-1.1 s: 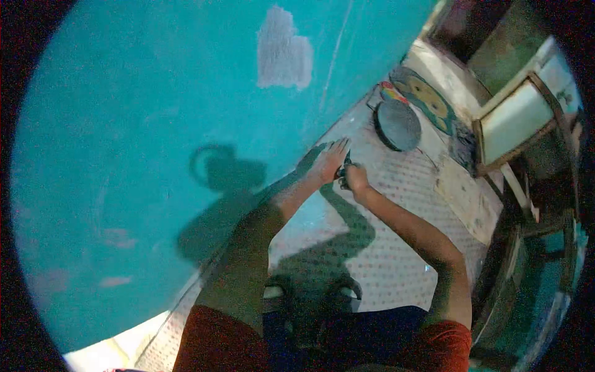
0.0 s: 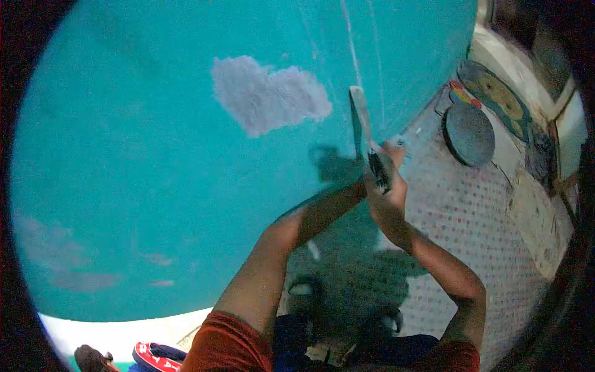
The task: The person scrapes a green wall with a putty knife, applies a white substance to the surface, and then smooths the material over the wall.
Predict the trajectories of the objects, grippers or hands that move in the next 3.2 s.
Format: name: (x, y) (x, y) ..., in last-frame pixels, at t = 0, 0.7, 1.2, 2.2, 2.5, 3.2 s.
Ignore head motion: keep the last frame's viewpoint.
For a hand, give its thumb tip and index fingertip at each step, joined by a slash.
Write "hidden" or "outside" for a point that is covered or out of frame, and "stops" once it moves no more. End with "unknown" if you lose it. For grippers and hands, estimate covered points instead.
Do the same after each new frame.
black-handled putty knife: (369, 141) (383, 115) (400, 158) (368, 66) (393, 55) (466, 87)
putty knife with stained handle: (397, 144) (397, 126) (398, 116) (394, 165) (395, 156) (394, 158)
left hand: (313, 164)/(314, 149) (400, 141)/(403, 141) (406, 120)/(412, 129) (400, 138)/(407, 146) (398, 138)/(407, 146) (403, 142)/(406, 153)
right hand: (370, 173)/(375, 160) (390, 138)/(389, 128) (398, 153)/(406, 145) (355, 68)/(370, 68) (375, 54)/(391, 52) (465, 78)/(470, 91)

